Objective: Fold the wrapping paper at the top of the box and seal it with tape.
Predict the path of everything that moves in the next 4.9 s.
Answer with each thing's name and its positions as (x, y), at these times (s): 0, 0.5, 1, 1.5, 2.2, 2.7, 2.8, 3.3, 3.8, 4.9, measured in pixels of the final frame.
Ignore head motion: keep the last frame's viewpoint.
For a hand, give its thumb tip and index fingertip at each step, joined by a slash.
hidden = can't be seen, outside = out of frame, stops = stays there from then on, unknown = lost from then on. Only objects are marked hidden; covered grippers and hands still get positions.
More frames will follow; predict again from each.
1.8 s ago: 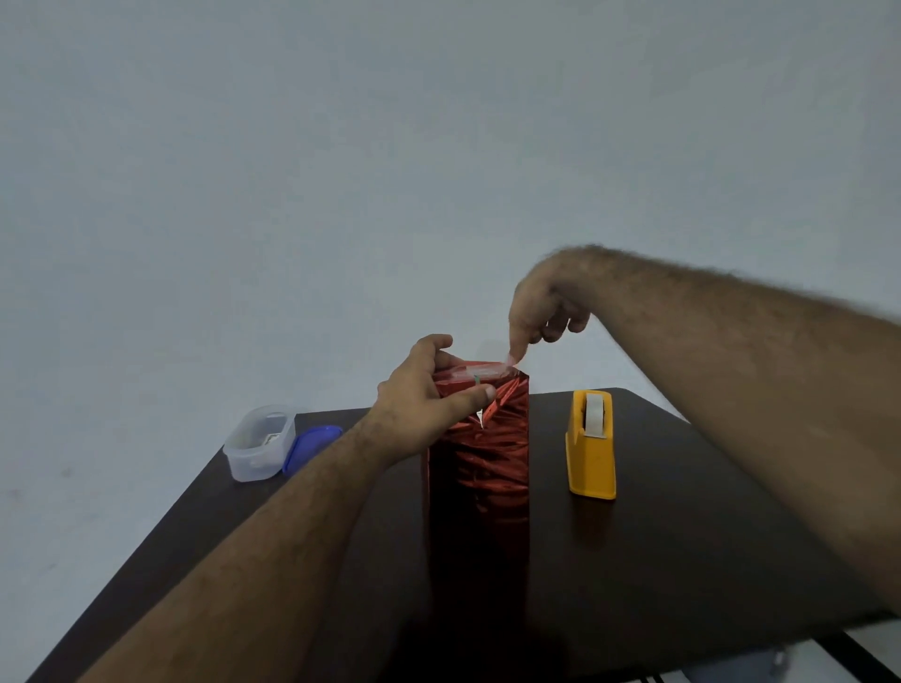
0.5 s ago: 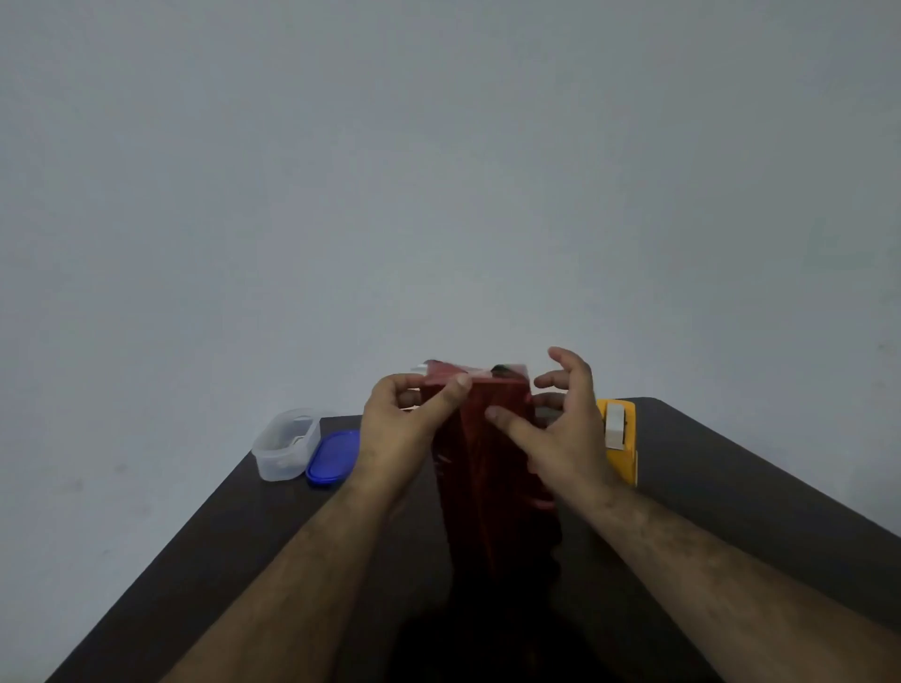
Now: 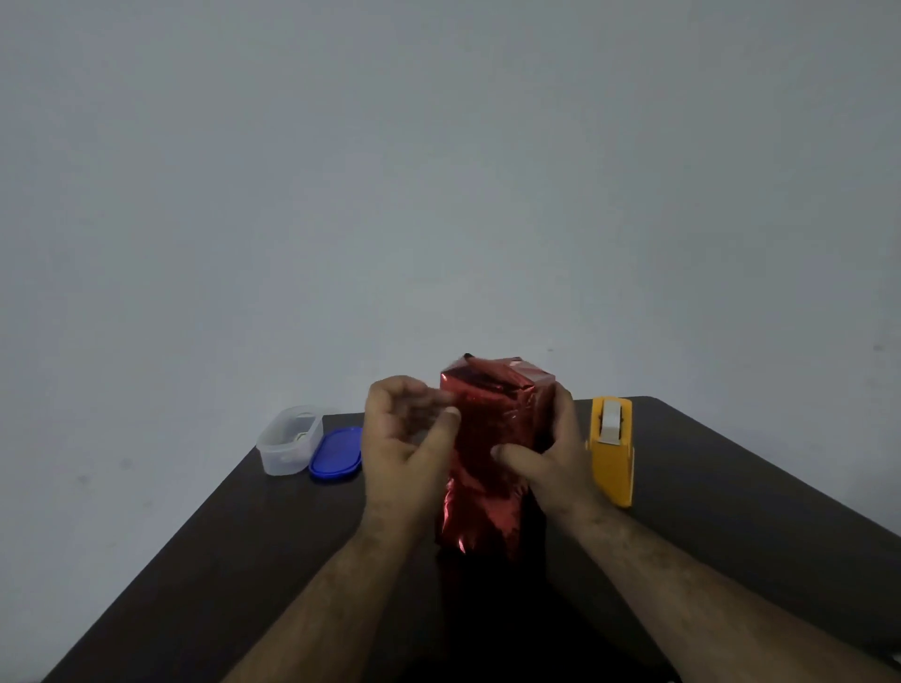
box wrapped in shiny red paper: (493, 458) (456, 428) (456, 425) (451, 422) (449, 422) (455, 429) (455, 432) (455, 429) (452, 431) (444, 436)
left hand: (453, 416)/(428, 384) (451, 352)/(440, 363) (451, 342)/(444, 346) (436, 346)/(430, 349) (445, 349)/(437, 345) (447, 352)/(446, 323) (447, 351)/(441, 327) (433, 344)/(434, 331) (430, 346)/(431, 325) (407, 356)/(432, 356)
right hand: (490, 450)/(525, 382) (472, 312)/(472, 296) (460, 346)/(452, 319) (466, 355)/(471, 329) (465, 343)/(479, 323) (451, 364)/(455, 350) (454, 358)/(457, 349) (453, 355)/(450, 352) (451, 352)/(454, 351) (438, 365)/(442, 342)

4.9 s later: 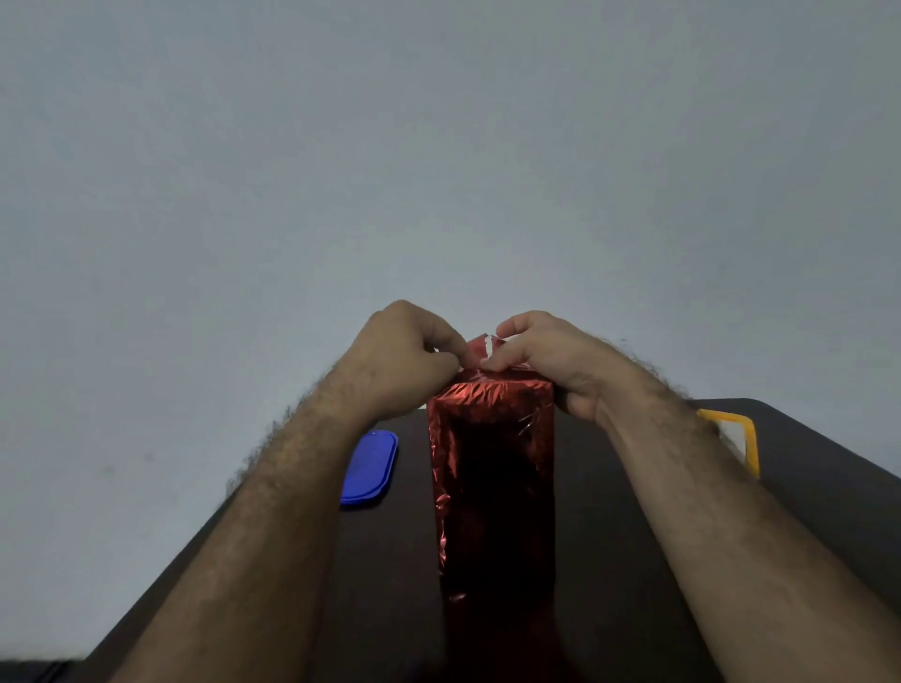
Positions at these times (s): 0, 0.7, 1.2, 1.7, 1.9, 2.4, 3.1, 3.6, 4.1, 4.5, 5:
piece of clear tape: hidden hidden hidden hidden hidden hidden hidden hidden (735, 576) (665, 447) (521, 361)
left hand: (442, 363)/(478, 364) (503, 389)/(480, 376) (518, 404)/(480, 381) (514, 403)/(475, 380) (514, 403)/(473, 379) (513, 399)/(472, 378) (508, 395)/(469, 372) (510, 395)/(470, 373) (513, 397)/(473, 375) (517, 401)/(478, 378) (519, 402)/(479, 377)
right hand: (485, 373)/(491, 338) (514, 336)/(529, 337) (702, 445)/(734, 450) (762, 486)/(768, 488) (743, 499)/(752, 478) (713, 455)/(755, 460) (728, 499)/(745, 496) (724, 523)/(760, 518) (731, 575)/(752, 540) (656, 443)/(675, 436) (519, 354)/(528, 363)

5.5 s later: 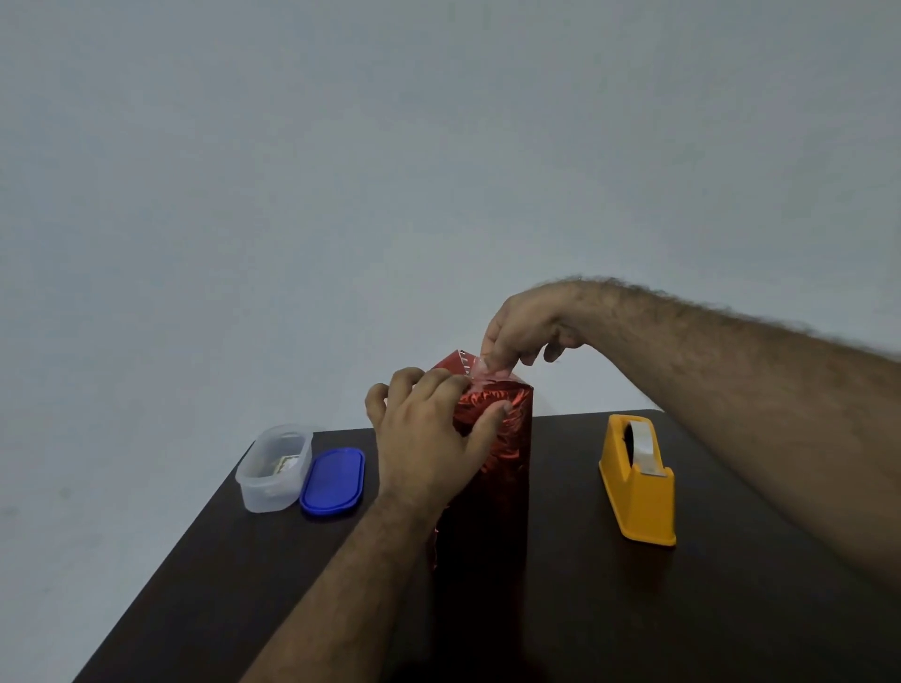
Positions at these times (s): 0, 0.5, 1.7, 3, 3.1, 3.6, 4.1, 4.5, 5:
box wrapped in shiny red paper: (483, 468) (484, 467) (483, 466) (481, 442) stops
left hand: (500, 402)/(464, 388) (501, 403)/(465, 392) (499, 403)/(461, 387) (553, 436)/(552, 430) (622, 469)/(621, 469) (626, 447)/(629, 456) (645, 470)/(638, 465) (648, 456)/(649, 452) (641, 494)/(632, 490)
right hand: (485, 370)/(488, 370) (483, 386)/(501, 374) (503, 345)/(525, 368) (615, 451)/(650, 408) (624, 495)/(667, 438) (618, 510)/(648, 469) (616, 508)/(650, 477) (617, 503)/(659, 473) (615, 514)/(654, 476)

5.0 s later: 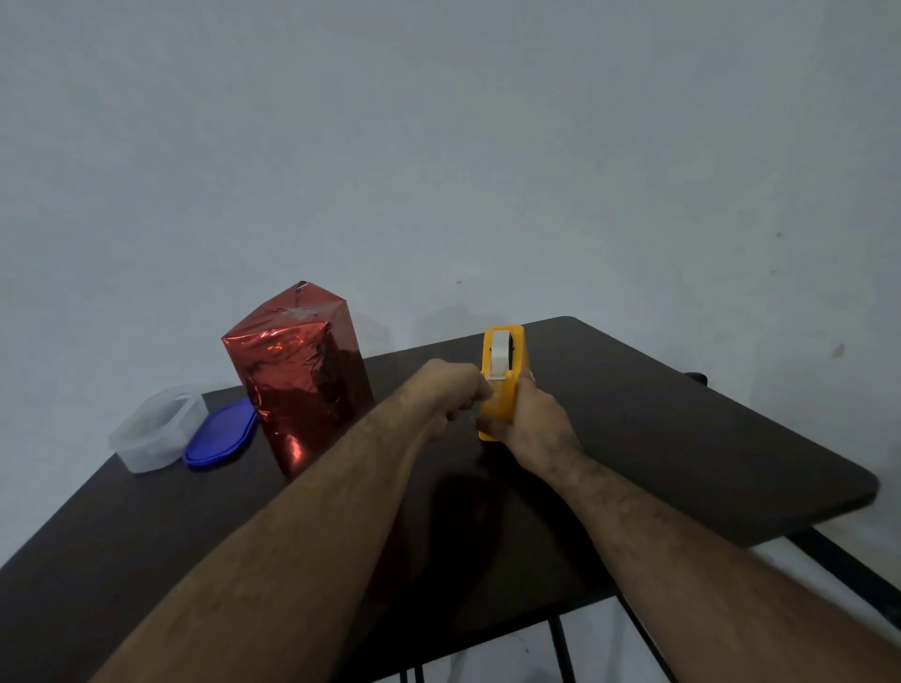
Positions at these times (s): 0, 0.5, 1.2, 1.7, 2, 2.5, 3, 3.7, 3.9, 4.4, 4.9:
box wrapped in shiny red paper: (300, 377) (300, 377) (300, 377) (294, 404) (303, 399) (305, 400) (298, 399) (301, 400) (295, 400) (298, 396) (287, 397)
yellow tape dispenser: (503, 382) (501, 380) (457, 340) stops
piece of clear tape: hidden (479, 427) (295, 296) (231, 313) (242, 317) (258, 324) (254, 327) hidden hidden hidden hidden
left hand: (484, 399)/(478, 397) (478, 416)/(469, 413) (295, 272)/(293, 275) (211, 307)/(219, 306) (232, 312)/(234, 316) (251, 318)/(246, 321) (248, 322)/(231, 317) (246, 304)/(217, 331) (259, 318)/(226, 338) (234, 317)/(245, 325) (249, 308)/(251, 298)
right hand: (469, 421)/(517, 381) (468, 438)/(514, 382) (343, 290)/(367, 287) (230, 326)/(285, 317) (268, 315)/(298, 314) (271, 313)/(306, 313) (255, 296)/(296, 313) (261, 313)/(306, 318) (261, 312)/(307, 316) (299, 291)/(299, 306) (300, 307)/(291, 282)

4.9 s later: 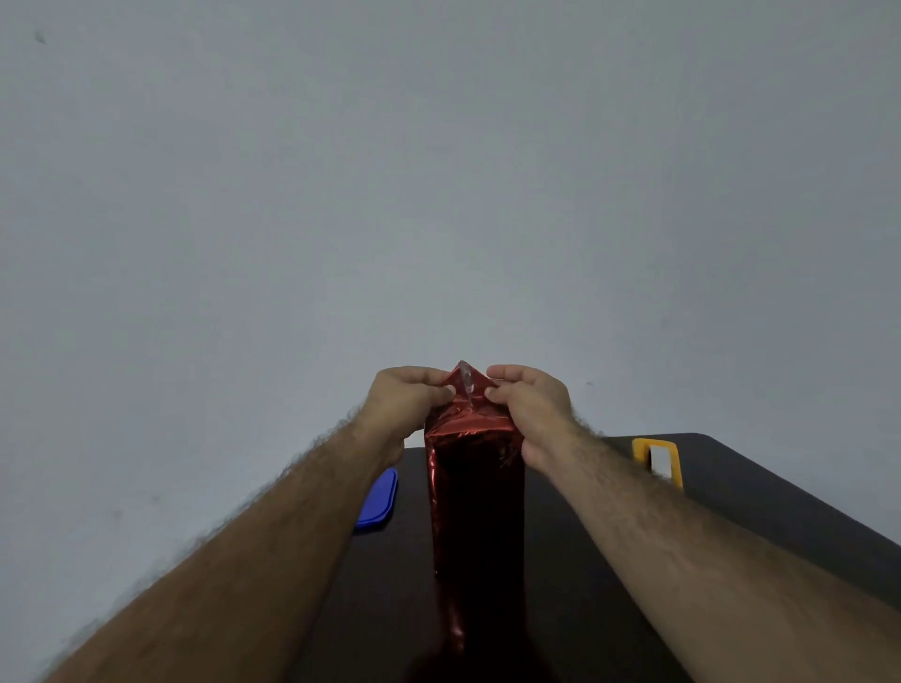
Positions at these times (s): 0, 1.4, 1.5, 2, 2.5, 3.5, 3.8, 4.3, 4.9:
yellow tape dispenser: (659, 463) (659, 463) (659, 463) (659, 463) (659, 463) (655, 508) stops
left hand: (450, 397)/(455, 389) (450, 372)/(456, 387) (454, 370)/(460, 371) (456, 407)/(481, 396) stops
right hand: (489, 401)/(485, 378) (458, 427)/(461, 404) (459, 428)/(464, 407) (470, 432)/(475, 407) (577, 405)/(587, 406) (660, 504)/(677, 493) (654, 504)/(655, 500) (651, 483)/(647, 501) (648, 512)/(675, 505)

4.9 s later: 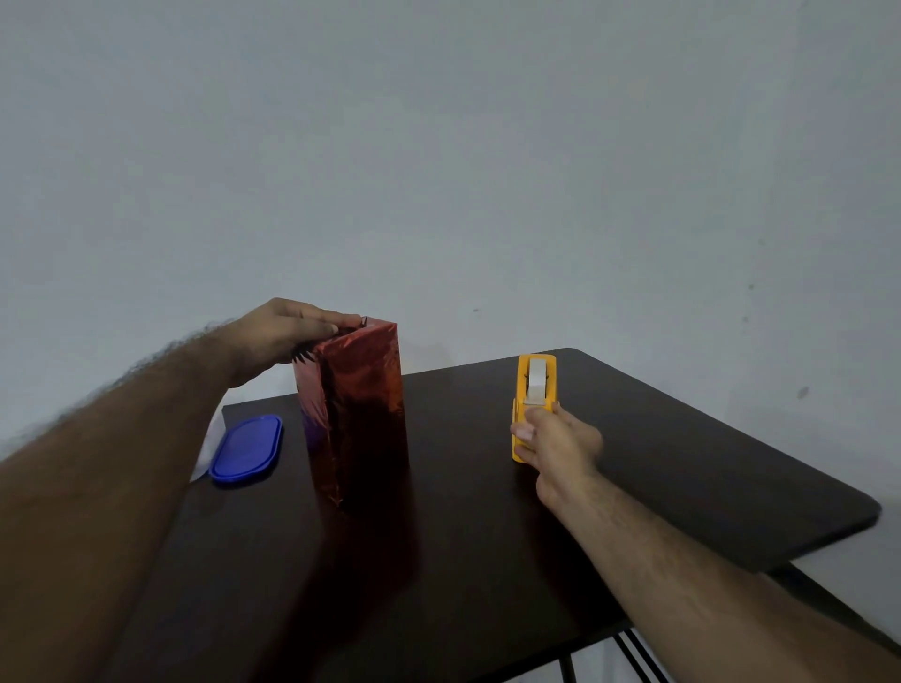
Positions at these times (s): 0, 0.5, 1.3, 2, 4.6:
box wrapped in shiny red paper: (353, 411) (354, 412) (365, 415) (374, 419) (368, 434)
yellow tape dispenser: (534, 407) (535, 407) (524, 429) (524, 429) hidden
piece of clear tape: hidden (530, 444) (421, 295) (378, 302) hidden
left hand: (330, 331)/(356, 323) (330, 330)/(357, 323) (353, 330)/(372, 320) (358, 325)/(360, 342) (374, 338)/(343, 348)
right hand: (526, 414)/(548, 406) (521, 421)/(555, 400) (419, 288)/(420, 307) (375, 302)/(377, 312) (358, 338)/(365, 351)

